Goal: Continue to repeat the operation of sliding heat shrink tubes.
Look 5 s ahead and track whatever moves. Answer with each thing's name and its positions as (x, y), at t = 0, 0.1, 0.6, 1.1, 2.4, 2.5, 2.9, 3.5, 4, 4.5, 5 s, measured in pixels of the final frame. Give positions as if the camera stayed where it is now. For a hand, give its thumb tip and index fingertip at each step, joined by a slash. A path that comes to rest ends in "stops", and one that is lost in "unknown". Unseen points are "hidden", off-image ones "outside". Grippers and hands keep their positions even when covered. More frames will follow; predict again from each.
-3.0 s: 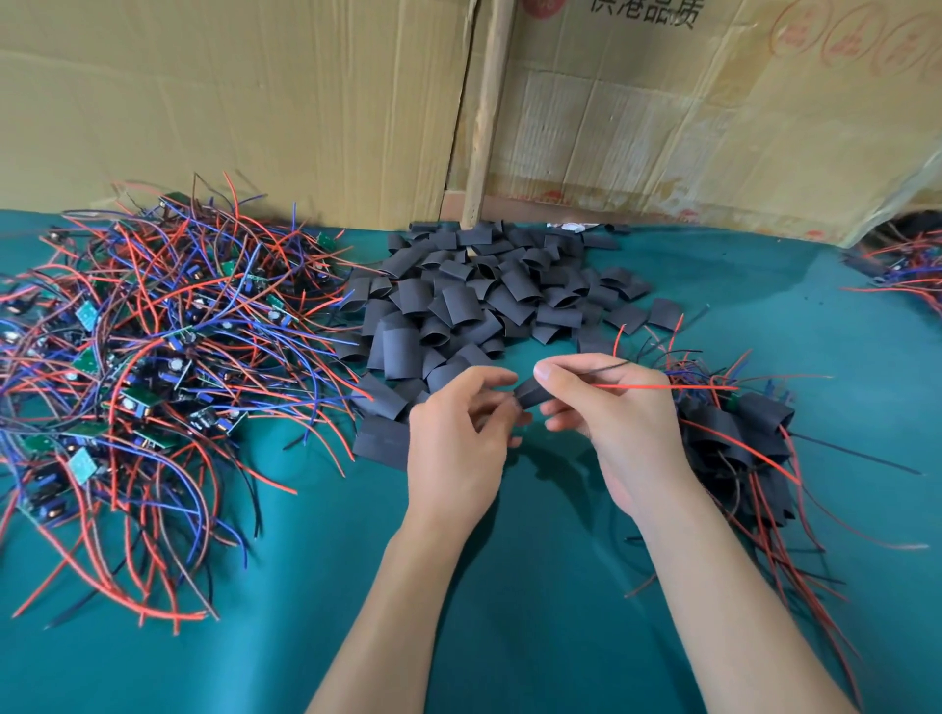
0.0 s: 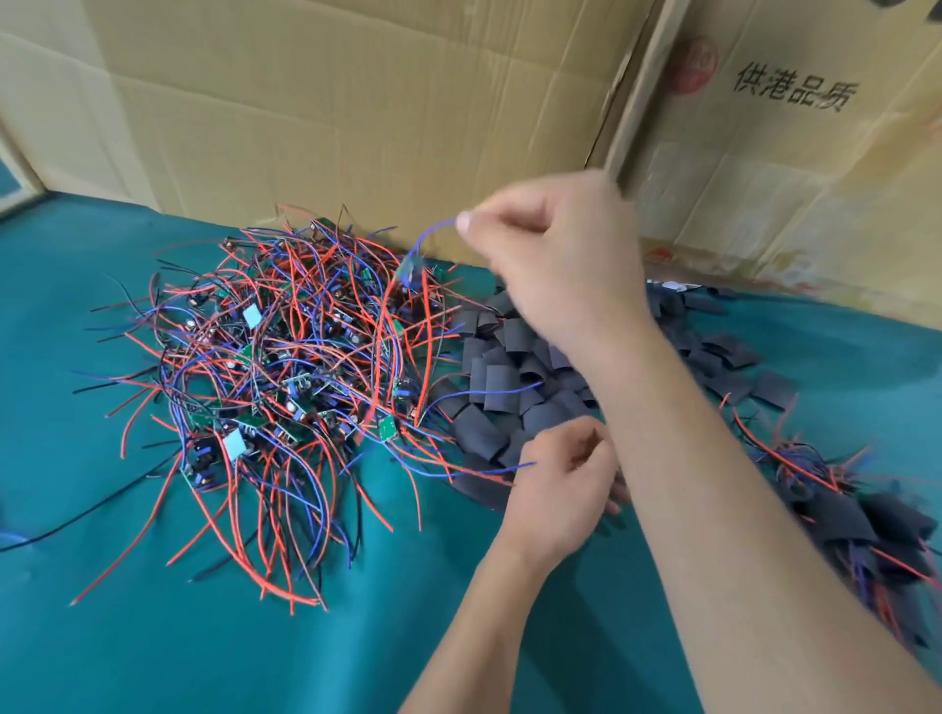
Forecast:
small circuit board with wires: (408, 272) (431, 180) (605, 456) (587, 433) (581, 440) (583, 441) (602, 448) (618, 445) (609, 426) (608, 443) (614, 457)
black heat shrink tube: hidden hidden hidden hidden (620, 427) (624, 427) (677, 418) (660, 432) (697, 410) (667, 426) (629, 434)
left hand: (601, 444)/(603, 479) (607, 438)/(620, 479) (600, 421)/(619, 408) (578, 432)/(604, 429) (575, 443)/(605, 436) (573, 445)/(604, 438) (588, 458)/(617, 461) (613, 433)/(631, 411) (598, 427)/(612, 414) (610, 438)/(619, 420) (593, 471)/(617, 402)
right hand: (463, 213)/(469, 246) (512, 122)/(503, 165) (631, 560)/(625, 560) (575, 376)/(596, 376) (605, 448)/(634, 420) (607, 449)/(632, 415) (667, 416)/(670, 397) (640, 433)/(646, 416) (697, 410)/(705, 408) (660, 426)/(672, 416) (616, 439)/(630, 420)

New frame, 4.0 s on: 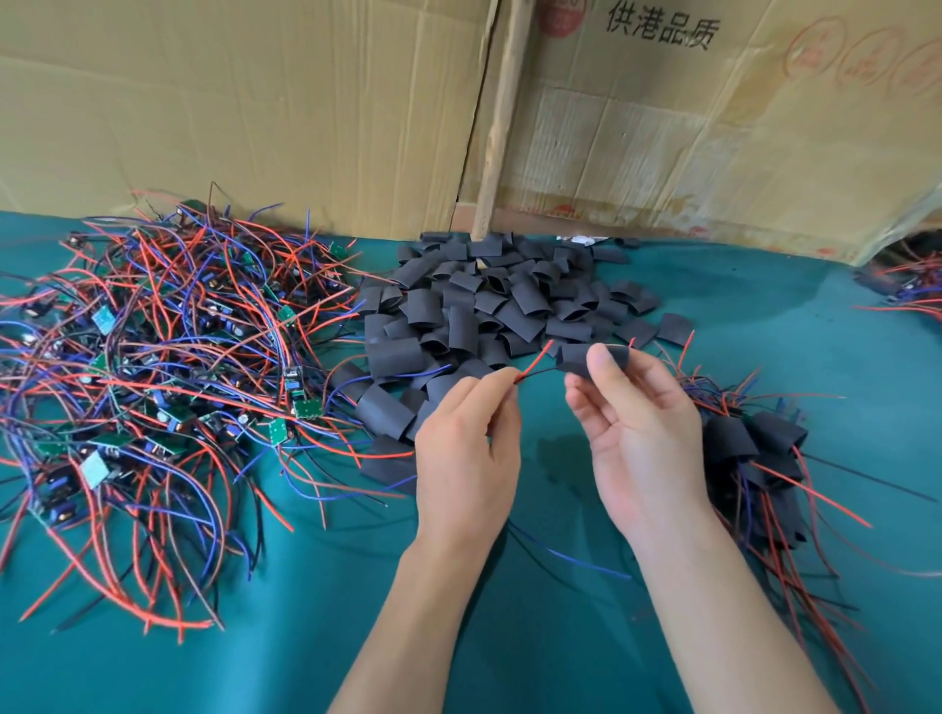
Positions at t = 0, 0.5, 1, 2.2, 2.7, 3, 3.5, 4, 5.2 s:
small circuit board with wires: (512, 386) (514, 403) (517, 416) (550, 403) (536, 394) (526, 386) (542, 399) (539, 404) hidden
black heat shrink tube: (590, 358) (566, 378) (531, 391) (605, 367) (618, 360) (613, 358) (578, 379) (563, 388) hidden
left hand: (501, 389)/(514, 373) (515, 397)/(523, 378) (500, 433)/(514, 360) (547, 416)/(550, 386) (522, 399)/(536, 383) (514, 390)/(530, 378) (526, 399)/(537, 391) (532, 401)/(537, 400) (545, 421)/(551, 427)
right hand: (591, 358)/(598, 355) (559, 379)/(569, 367) (519, 397)/(530, 377) (601, 364)/(620, 358) (639, 337)/(603, 337) (637, 339)/(600, 354) (579, 361)/(574, 364) (564, 370)/(562, 375) (665, 370)/(693, 351)

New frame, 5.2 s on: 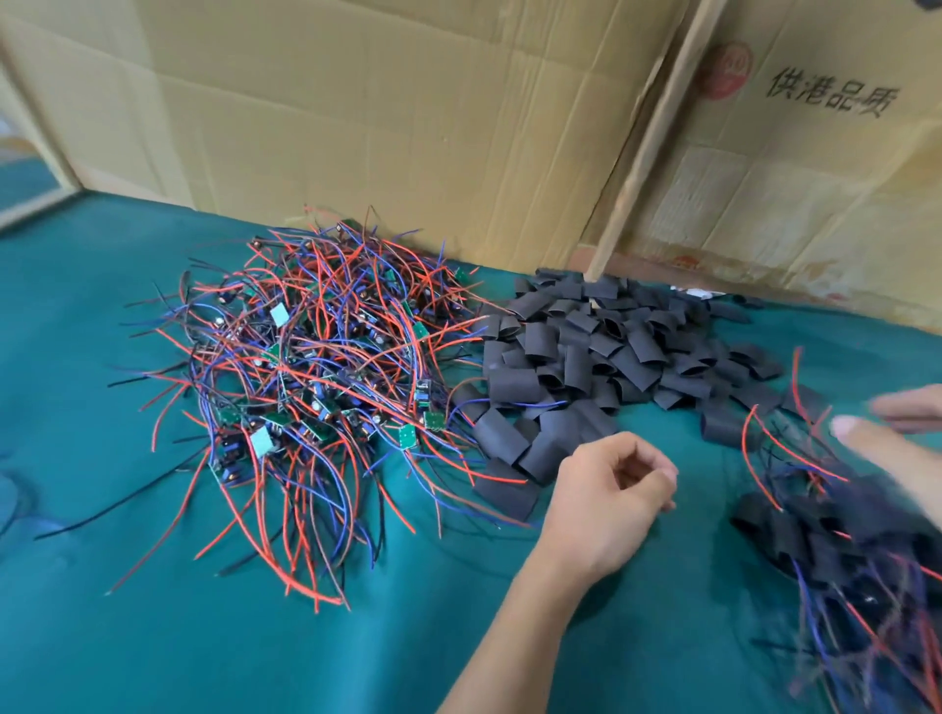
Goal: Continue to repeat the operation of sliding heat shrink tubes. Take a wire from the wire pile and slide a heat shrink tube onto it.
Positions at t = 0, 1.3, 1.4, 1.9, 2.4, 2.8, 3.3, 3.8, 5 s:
small circuit board with wires: hidden (590, 307) (637, 368) (633, 482) (629, 477) (627, 484) (630, 511) (637, 511) (640, 486)
black heat shrink tube: hidden hidden hidden hidden (616, 384) (638, 448) (787, 415) (799, 415) (673, 447)
left hand: (662, 476)/(671, 485) (627, 439)/(653, 447) (603, 408)/(645, 423) (621, 444)/(641, 437) (619, 423)/(629, 457) (623, 427)/(634, 448) (635, 456)/(652, 467) (654, 470)/(674, 476) (650, 474)/(656, 468)
right hand: (815, 449)/(845, 434) (610, 256)/(623, 255) (651, 328)/(657, 328) (647, 403)/(626, 398) (622, 398)/(622, 375) (637, 455)/(631, 425) (774, 422)/(802, 393) (805, 414)/(818, 406) (666, 453)/(674, 429)

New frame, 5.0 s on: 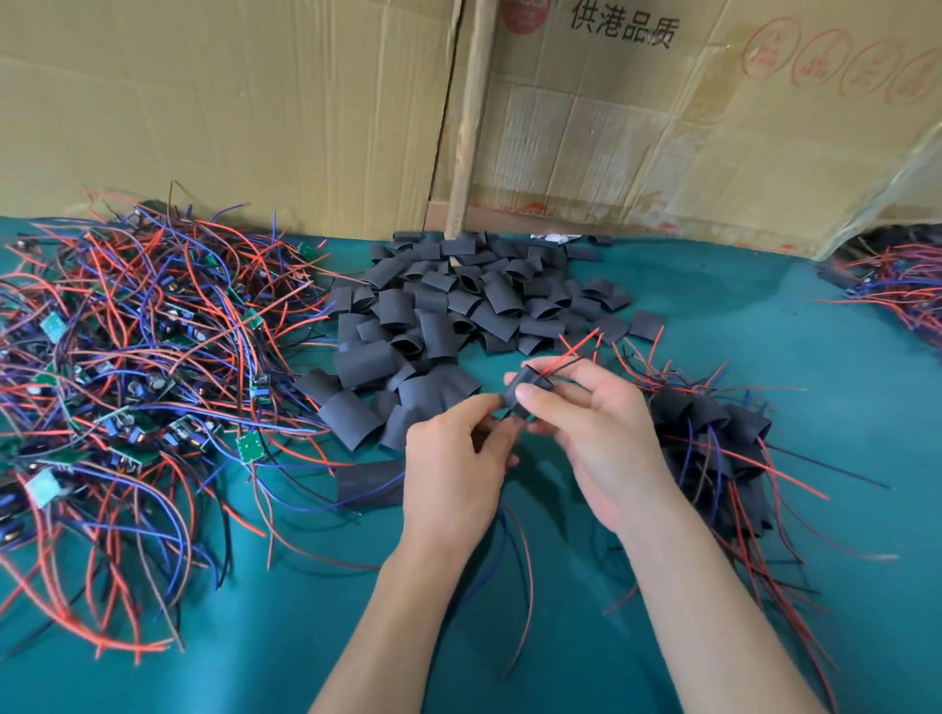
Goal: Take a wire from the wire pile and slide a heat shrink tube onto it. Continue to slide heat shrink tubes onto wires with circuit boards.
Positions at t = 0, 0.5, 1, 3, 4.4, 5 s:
small circuit board with wires: (503, 434) (511, 412) (504, 419) hidden hidden hidden
black heat shrink tube: (525, 390) (578, 365) (519, 399) hidden hidden hidden
small circuit board with wires: hidden hidden hidden (399, 340) (465, 411) (467, 415)
black heat shrink tube: hidden hidden hidden hidden (520, 317) (502, 381)
left hand: (512, 420)/(514, 413) (517, 431)/(519, 417) (495, 427)/(509, 380) (443, 378)/(471, 368) (454, 405)/(474, 393) (457, 383)/(479, 379)
right hand: (520, 397)/(524, 373) (572, 367)/(581, 350) (511, 411)/(507, 394) (513, 342)/(516, 362) (501, 329)/(535, 318) (493, 406)/(491, 379)

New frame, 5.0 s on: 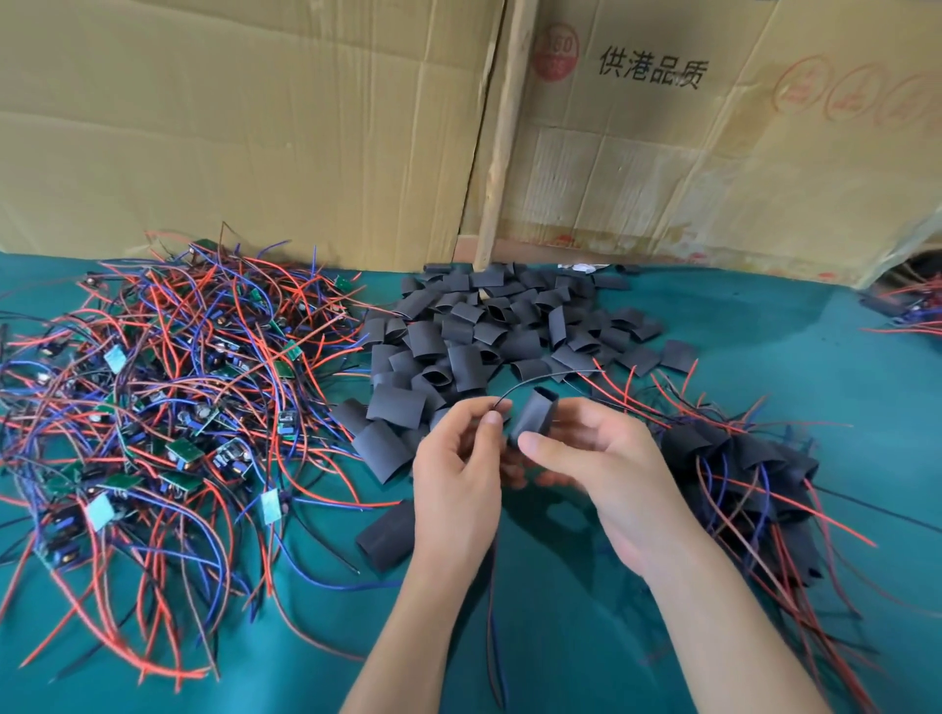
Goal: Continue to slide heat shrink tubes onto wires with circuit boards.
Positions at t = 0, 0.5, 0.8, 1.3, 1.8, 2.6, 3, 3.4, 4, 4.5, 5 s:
small circuit board with wires: (497, 449) (498, 450) (499, 450) (497, 449) (508, 454) (503, 449) (500, 448) (506, 450) (504, 451) (506, 452) (530, 456)
black heat shrink tube: (533, 417) (637, 378) (594, 387) (637, 368) (572, 392) (604, 377) (670, 361) (611, 373) (650, 365) (606, 379) (564, 408)
left hand: (487, 417)/(509, 413) (487, 417)/(512, 417) (487, 419)/(512, 418) (486, 418)/(508, 419) (501, 422)/(525, 423) (491, 419)/(513, 420) (487, 419)/(509, 419) (495, 420)/(517, 421) (491, 421)/(510, 422) (493, 422)/(515, 423) (529, 435)/(548, 440)
right hand: (524, 442)/(521, 415) (621, 377)/(619, 367) (579, 391)/(579, 374) (616, 377)/(620, 360) (552, 409)/(567, 393) (576, 390)/(599, 381) (640, 367)/(654, 362) (584, 383)/(606, 379) (626, 371)/(642, 368) (582, 384)/(603, 383) (548, 419)/(560, 412)

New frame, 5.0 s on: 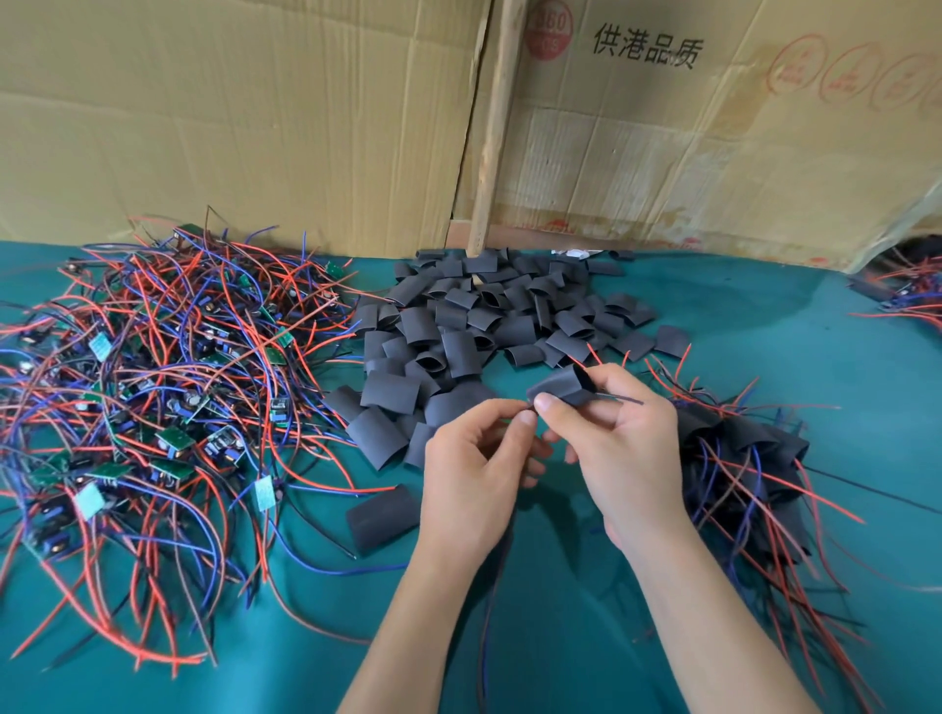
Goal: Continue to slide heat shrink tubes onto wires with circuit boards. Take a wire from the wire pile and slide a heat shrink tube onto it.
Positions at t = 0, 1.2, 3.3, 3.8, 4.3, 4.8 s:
small circuit board with wires: (525, 439) (538, 432) (594, 426) (594, 426) hidden hidden
black heat shrink tube: (559, 390) (562, 398) (589, 405) stops
small circuit board with wires: (265, 492) (265, 492) (265, 492) (351, 432) (458, 358) (509, 444)
left hand: (524, 417)/(544, 422) (529, 441)/(526, 420) unknown
right hand: (544, 401)/(556, 394) (543, 412)/(548, 407) (301, 427)/(298, 419) (245, 471)/(274, 458) (428, 317)/(427, 322) (502, 368)/(488, 383)

